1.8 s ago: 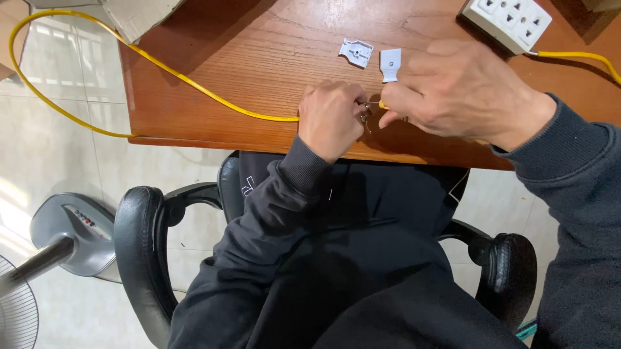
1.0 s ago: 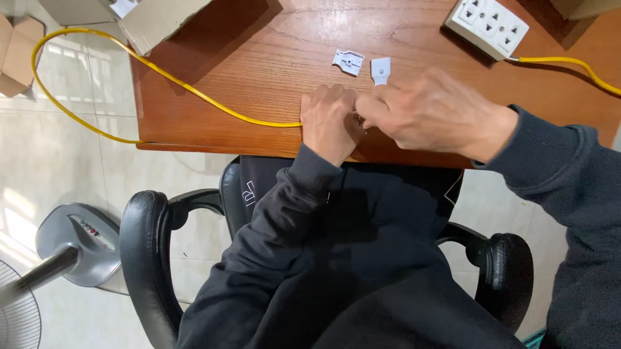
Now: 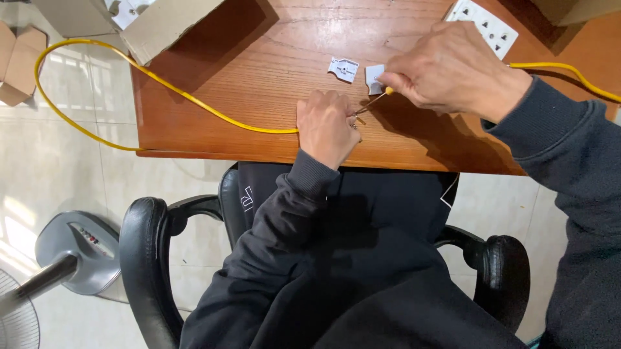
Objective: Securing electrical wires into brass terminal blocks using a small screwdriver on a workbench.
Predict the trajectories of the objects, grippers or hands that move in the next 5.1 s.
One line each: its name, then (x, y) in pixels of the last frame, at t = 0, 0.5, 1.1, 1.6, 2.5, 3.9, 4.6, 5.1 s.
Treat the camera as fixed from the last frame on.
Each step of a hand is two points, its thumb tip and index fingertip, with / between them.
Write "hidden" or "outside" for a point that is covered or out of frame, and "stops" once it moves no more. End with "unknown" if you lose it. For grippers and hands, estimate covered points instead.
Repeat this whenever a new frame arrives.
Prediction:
yellow and red screwdriver: (387, 91) (410, 82) (390, 90) (375, 62) (381, 75) (437, 96) (443, 103) (443, 103)
yellow cable with brass prongs: (188, 97) (189, 96) (187, 96) (188, 96) (188, 97) (185, 96) (188, 93) (194, 86)
left hand: (338, 120)/(344, 119) (340, 119)/(346, 121) (340, 120)/(346, 120) (340, 120)/(343, 121) (339, 119)/(347, 116) (353, 119)/(352, 99) (357, 126)/(351, 109) (357, 120)/(341, 110)
right hand: (386, 73)/(413, 83) (396, 95)/(384, 77) (395, 91)/(403, 91) (384, 81)/(359, 86) (363, 91)/(398, 60) (437, 103)/(440, 95) (370, 103)/(368, 106) (373, 115)/(370, 105)

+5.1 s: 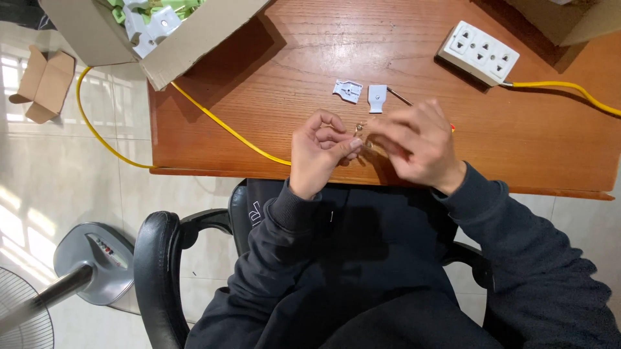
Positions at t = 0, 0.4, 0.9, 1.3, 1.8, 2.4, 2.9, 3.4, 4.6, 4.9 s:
white plug shell half with inner slots: (347, 90) (347, 90) (347, 90) (347, 90) (347, 90) (351, 101) (344, 98) (362, 104) (356, 112) (352, 112)
left hand: (359, 140)/(344, 131) (351, 100)/(351, 90) (341, 91)/(349, 90) (339, 91)/(348, 94) (341, 96)/(347, 91) (343, 109)/(351, 96) (342, 101)/(333, 77) (349, 107)/(350, 95) (361, 111)/(359, 103) (350, 120)/(343, 109)
right hand: (374, 136)/(370, 127) (364, 105)/(363, 107) (364, 99)/(364, 101) (360, 102)/(363, 103) (358, 108)/(360, 111) (364, 123)/(368, 127) (367, 126)/(371, 128) (371, 125)/(373, 127) (350, 124)/(358, 114) (350, 119)/(349, 107)

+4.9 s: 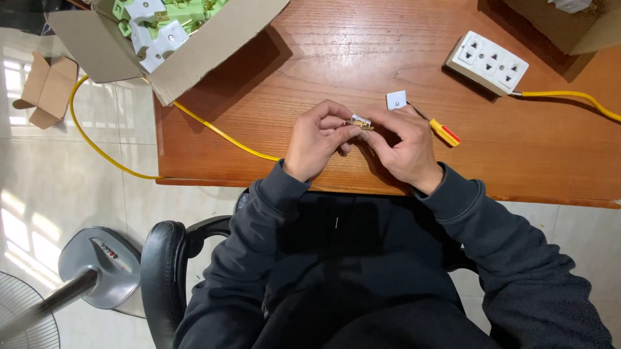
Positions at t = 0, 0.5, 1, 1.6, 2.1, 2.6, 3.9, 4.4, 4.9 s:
white plug shell half with inner slots: (360, 121) (352, 134) (351, 119) (349, 124) (357, 126) (357, 129) (353, 130) stops
left hand: (359, 129)/(351, 117) (345, 119)/(344, 121) (347, 115)/(342, 120) (349, 123)/(348, 114) (350, 131)/(352, 112) (346, 131)/(346, 116) (344, 133)/(344, 116) (344, 137)/(344, 115) (341, 133)/(340, 112)
right hand: (358, 129)/(358, 117) (356, 135)/(358, 123) (358, 122)/(370, 110) (361, 117)/(359, 112) (374, 120)/(371, 112) (386, 123)/(368, 126) (386, 122)/(374, 134) (379, 129)/(377, 127) (377, 133)/(373, 133)

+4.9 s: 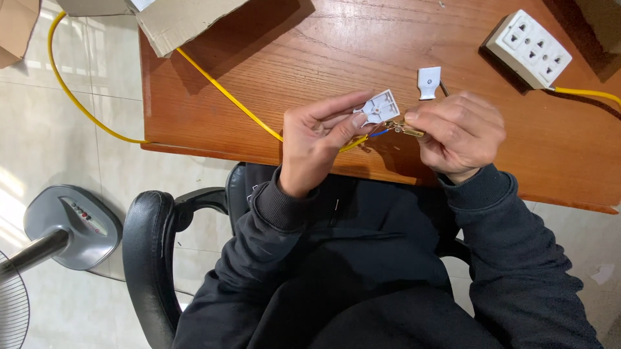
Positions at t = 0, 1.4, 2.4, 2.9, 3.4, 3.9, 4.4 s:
white plug shell half with inner slots: (379, 108) (379, 113) (373, 121) (374, 128) (372, 130) (370, 132) (367, 134)
left hand: (368, 114)/(367, 89) (373, 123)/(377, 97) (363, 130)/(370, 108) (363, 131)/(372, 115) (361, 131)/(377, 122) (374, 140)/(379, 122) (382, 137)/(376, 119)
right hand: (409, 119)/(402, 118) (400, 122)/(397, 123) (406, 109)/(398, 119) (397, 127)/(396, 135) (395, 135)/(402, 128) (390, 132)/(396, 134) (390, 131)/(393, 134)

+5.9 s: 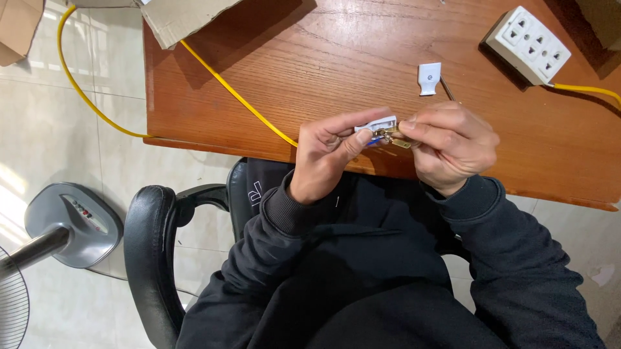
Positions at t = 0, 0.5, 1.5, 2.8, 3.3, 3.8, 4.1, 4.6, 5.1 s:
white plug shell half with inner slots: (378, 126) (372, 130) (375, 135) (369, 127) (367, 125) (365, 128) (368, 132) (361, 135) (360, 137)
left hand: (371, 130)/(382, 105) (376, 139)/(380, 109) (379, 145)/(394, 118) (376, 130)/(377, 109) (373, 130)/(372, 110) (377, 135)/(374, 111) (380, 141)/(379, 115) stops
right hand: (406, 118)/(399, 129) (389, 125)/(395, 129) (391, 134)/(399, 133) (403, 123)/(393, 135) (395, 133)/(394, 139) (389, 128)/(390, 130) (401, 123)/(394, 135) (394, 134)/(385, 138) (390, 136)/(392, 135)

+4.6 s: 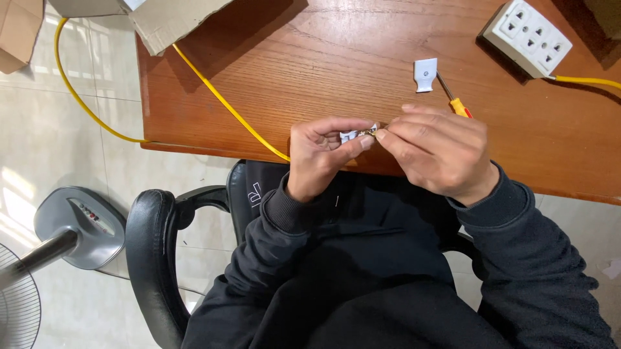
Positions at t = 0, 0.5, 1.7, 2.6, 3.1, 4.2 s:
white plug shell half with inner slots: (356, 135) (354, 137) (362, 135) (368, 140) (373, 140) (368, 143)
left hand: (371, 140)/(369, 119) (373, 137)/(371, 118) (375, 139)/(375, 117) (367, 137)/(377, 109) (364, 135)/(375, 97) (375, 137)/(377, 106)
right hand: (387, 134)/(379, 138) (385, 136)/(387, 135) (384, 134)/(387, 132) (387, 136)/(390, 137) (392, 137)/(395, 136) (388, 138)/(387, 141)

